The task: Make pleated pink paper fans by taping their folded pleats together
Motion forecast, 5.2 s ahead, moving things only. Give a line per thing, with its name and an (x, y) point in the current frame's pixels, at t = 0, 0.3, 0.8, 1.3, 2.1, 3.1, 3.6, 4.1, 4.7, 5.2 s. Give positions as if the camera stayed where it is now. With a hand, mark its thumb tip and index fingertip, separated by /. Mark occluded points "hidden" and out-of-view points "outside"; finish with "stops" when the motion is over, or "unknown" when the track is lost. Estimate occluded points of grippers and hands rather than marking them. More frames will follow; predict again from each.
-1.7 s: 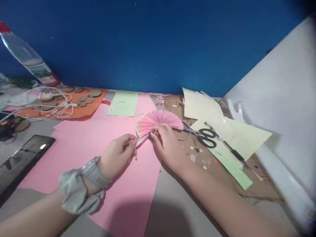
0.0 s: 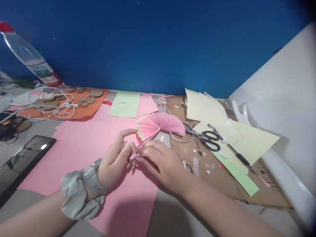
pleated pink paper fan: (160, 124) (163, 123) (164, 124) (165, 123) (167, 123) (165, 122) (165, 122) (165, 125) stops
white tape backing strip: (147, 140) (150, 138) (152, 139) (152, 139) (153, 137) (149, 133) (149, 134) (152, 137) stops
left hand: (131, 143)/(137, 133) (134, 145)/(137, 134) (135, 148)/(140, 137) (135, 148)/(141, 137) (133, 143)/(138, 134) (129, 137)/(134, 131) (129, 137)/(134, 130) (134, 145)/(138, 134) stops
right hand: (142, 160)/(137, 156) (145, 158)/(141, 154) (146, 159)/(142, 159) (146, 159)/(141, 158) (146, 156)/(138, 149) (146, 156)/(136, 146) (146, 157)/(135, 149) (145, 153)/(139, 150) stops

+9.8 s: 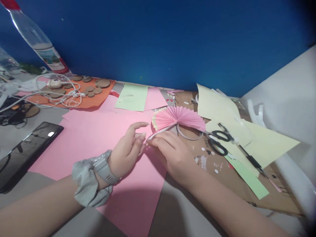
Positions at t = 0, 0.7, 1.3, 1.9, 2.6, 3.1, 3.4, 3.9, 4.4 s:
right hand: (153, 147)/(148, 146) (154, 146)/(149, 145) (154, 148)/(149, 146) (152, 147)/(148, 146) (153, 147)/(148, 146) (153, 143)/(149, 145) (155, 140)/(152, 143) (153, 143)/(149, 142) (153, 144)/(150, 143)

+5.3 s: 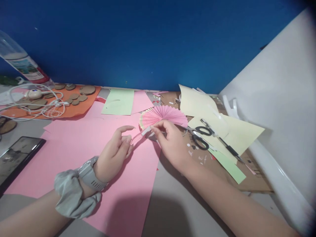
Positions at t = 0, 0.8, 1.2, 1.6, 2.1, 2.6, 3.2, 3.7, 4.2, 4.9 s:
white tape backing strip: (148, 131) (162, 130) (166, 117) (174, 122) (129, 169) stops
left hand: (130, 137)/(134, 129) (128, 135)/(132, 129) (124, 133)/(129, 127) (124, 131)/(128, 127) (126, 134)/(132, 130) (141, 146)/(140, 140) (138, 141)/(139, 132) (137, 138)/(137, 130) (137, 138)/(138, 132) (135, 136)/(137, 132)
right hand: (154, 127)/(153, 131) (178, 110)/(174, 118) (173, 115)/(171, 124) (173, 125)/(179, 125) (146, 137)/(143, 130) (146, 139)/(142, 135) (146, 140)/(142, 135) (145, 140)/(140, 135) (144, 142)/(138, 135) (146, 141)/(137, 134)

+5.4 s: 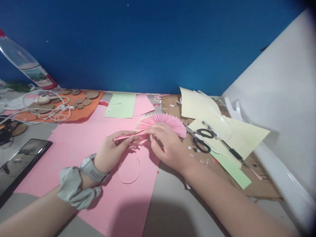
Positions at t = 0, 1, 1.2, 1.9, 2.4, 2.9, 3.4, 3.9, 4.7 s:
pleated pink paper fan: (162, 124) (172, 129) (172, 129) (175, 131) (176, 130) (177, 130) (175, 133) stops
left hand: (134, 136)/(136, 133) (139, 141)/(142, 139) (139, 141)/(141, 139) (139, 143)/(140, 144) (138, 148)/(138, 136) (136, 144)/(135, 142) (136, 145)/(137, 144) (136, 149)/(137, 147) (136, 147)/(136, 145)
right hand: (152, 139)/(143, 135) (146, 142)/(143, 141) (146, 143)/(144, 142) (146, 146)/(145, 146) (150, 143)/(146, 142) (152, 142)/(146, 141) (147, 145)/(142, 142) (142, 149)/(140, 146) (146, 146)/(141, 144)

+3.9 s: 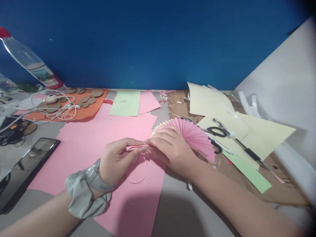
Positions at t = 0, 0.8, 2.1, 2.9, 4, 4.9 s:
pleated pink paper fan: (184, 132) (185, 131) (182, 130) (185, 130) (200, 110) (183, 104)
left hand: (143, 148)/(144, 147) (143, 147)/(143, 144) (139, 146)/(141, 146) (137, 142)/(141, 153) (152, 147)/(150, 155) (144, 142)/(147, 158)
right hand: (150, 149)/(147, 145) (154, 146)/(148, 143) (154, 146)/(149, 144) (154, 146)/(149, 145) (151, 140)/(159, 158) (150, 148)/(157, 161)

